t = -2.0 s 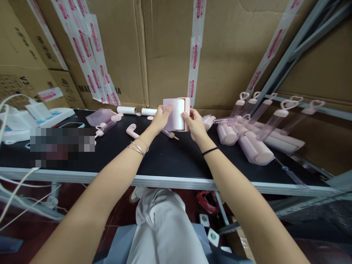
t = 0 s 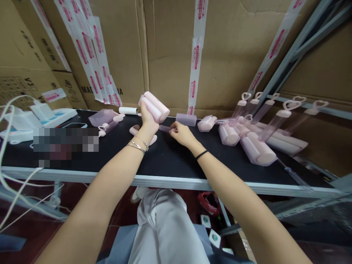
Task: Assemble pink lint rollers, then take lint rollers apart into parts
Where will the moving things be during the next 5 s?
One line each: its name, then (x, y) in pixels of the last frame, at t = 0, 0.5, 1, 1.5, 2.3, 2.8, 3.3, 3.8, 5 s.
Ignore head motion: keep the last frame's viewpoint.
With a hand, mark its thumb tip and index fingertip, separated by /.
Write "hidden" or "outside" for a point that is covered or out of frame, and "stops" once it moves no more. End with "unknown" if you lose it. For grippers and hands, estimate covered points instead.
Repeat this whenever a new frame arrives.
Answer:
translucent pink roller cover: (151, 110) (164, 112) (167, 113) (166, 114) (178, 116) (196, 134) (206, 132) (214, 133) (214, 133)
pink roller head with white roll: (156, 106) (171, 110) (173, 112) (173, 114) (183, 114) (199, 130) (209, 126) (216, 129) (216, 129)
heart-topped roller handle: (167, 129) (200, 107) (200, 108) (200, 108) (213, 103) (209, 107) (225, 104) (223, 107) (223, 107)
left hand: (142, 101)/(151, 100) (160, 99)/(171, 105) (163, 98)/(172, 105) (165, 101)/(168, 107) unknown
right hand: (172, 133)/(170, 130) (213, 100)/(209, 107) (212, 99)/(208, 103) (209, 102)/(207, 105) (186, 112)/(186, 113) (199, 125)/(202, 123) (215, 117)/(229, 108) (193, 125)/(191, 120) (185, 134)/(184, 131)

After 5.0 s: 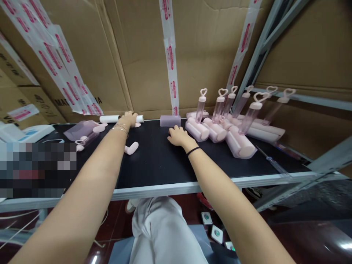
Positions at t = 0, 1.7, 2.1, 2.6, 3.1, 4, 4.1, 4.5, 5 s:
white lint roll: (137, 119) (154, 128) (153, 130) (154, 131) (153, 131) (149, 138) (146, 139) (138, 142) (136, 143)
right hand: (168, 137)/(169, 134) (151, 129)/(154, 124) (153, 130)/(157, 125) (155, 130)/(160, 125) (155, 137)/(158, 127) (153, 125)/(158, 120) (151, 126)/(157, 121) (145, 130)/(155, 123) (144, 131)/(154, 124)

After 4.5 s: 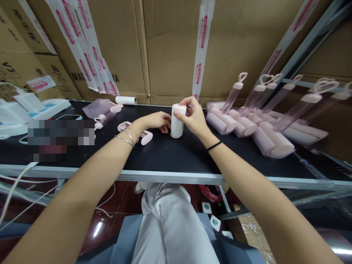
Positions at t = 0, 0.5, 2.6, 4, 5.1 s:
white lint roll: (178, 121) (177, 122) (188, 110) (178, 120) (185, 108)
pink roller frame: (142, 135) (142, 135) (148, 130) (164, 122) (151, 114)
left hand: (171, 126)/(177, 126) (170, 126)/(176, 127) (155, 136)/(154, 133) (164, 98)/(167, 100) (143, 82)/(141, 96)
right hand: (173, 111)/(181, 106) (171, 113)/(181, 107) (190, 101)/(198, 96) (176, 107)/(177, 104) (182, 113)/(183, 97)

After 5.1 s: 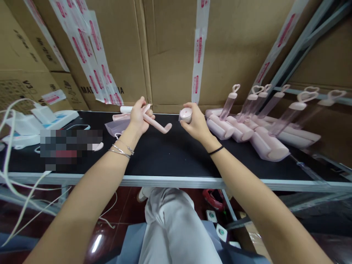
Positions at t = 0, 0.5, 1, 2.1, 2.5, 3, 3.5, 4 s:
white lint roll: (185, 116) (179, 135) (180, 136) (181, 134) (181, 134) (181, 133) (201, 118) (196, 120)
pink roller frame: (156, 123) (165, 136) (166, 136) (169, 135) (169, 135) (168, 134) (193, 109) (190, 111)
left hand: (147, 95)/(145, 107) (160, 98)/(166, 113) (167, 101)/(169, 113) (165, 101)/(167, 116) (164, 102)/(164, 119) (162, 105)/(168, 113) (189, 133)/(189, 126) (190, 135)/(186, 126)
right hand: (184, 121)/(183, 107) (165, 134)/(169, 113) (167, 132)/(169, 116) (167, 133)/(168, 117) (167, 132)/(168, 119) (168, 127)/(174, 115) (201, 100)/(210, 102) (199, 101)/(205, 105)

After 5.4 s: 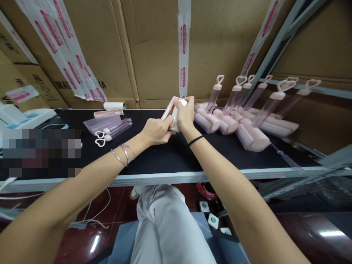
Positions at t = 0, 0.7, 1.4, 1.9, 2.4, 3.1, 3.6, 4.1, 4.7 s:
white lint roll: (177, 116) (178, 117) (182, 114) (180, 117) (181, 117) (173, 114) (172, 113) (166, 115) (175, 104)
pink roller frame: (168, 109) (172, 108) (175, 107) (176, 111) (178, 111) (168, 109) (165, 110) (163, 109) (177, 94)
translucent pink roller cover: (99, 124) (99, 124) (99, 124) (99, 124) (99, 124) (99, 124) (99, 124) (107, 122) (167, 129)
left hand: (171, 131)/(169, 127) (174, 130)/(169, 124) (176, 128)/(174, 112) (177, 131)/(171, 127) (177, 129)/(174, 121) (168, 127)/(163, 115) (167, 125)/(165, 119) (117, 122)/(103, 121) (165, 135)/(159, 112)
right hand: (176, 99)/(183, 102) (180, 99)/(186, 102) (185, 95)/(191, 100) (183, 101)/(188, 104) (185, 98)/(185, 100) (177, 105)/(185, 105) (168, 111)/(171, 106) (158, 126)/(169, 106) (185, 104)/(184, 91)

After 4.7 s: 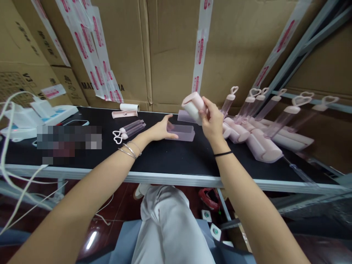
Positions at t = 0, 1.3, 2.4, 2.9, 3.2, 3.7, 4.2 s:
white lint roll: (193, 109) (181, 131) (179, 128) (179, 128) (181, 131) (184, 134) (188, 137)
pink roller frame: (196, 100) (181, 126) (180, 123) (180, 123) (182, 125) (185, 129) (187, 133)
translucent pink roller cover: (181, 132) (182, 137) (181, 133) (181, 133) (181, 133) (184, 138) (189, 141)
heart-topped roller handle: (129, 127) (129, 127) (142, 122) (170, 103) (191, 115) (210, 106) (202, 106)
left hand: (177, 138)/(173, 115) (176, 142)/(170, 114) (148, 126)/(140, 127) (168, 105)/(161, 96) (183, 128)/(178, 114) (181, 137)/(180, 120) (187, 146)/(188, 129)
right hand: (201, 110)/(200, 98) (186, 127)/(176, 124) (192, 115)/(189, 115) (181, 119)/(179, 126) (185, 113)/(183, 114) (206, 102)/(204, 98) (191, 108)/(191, 103)

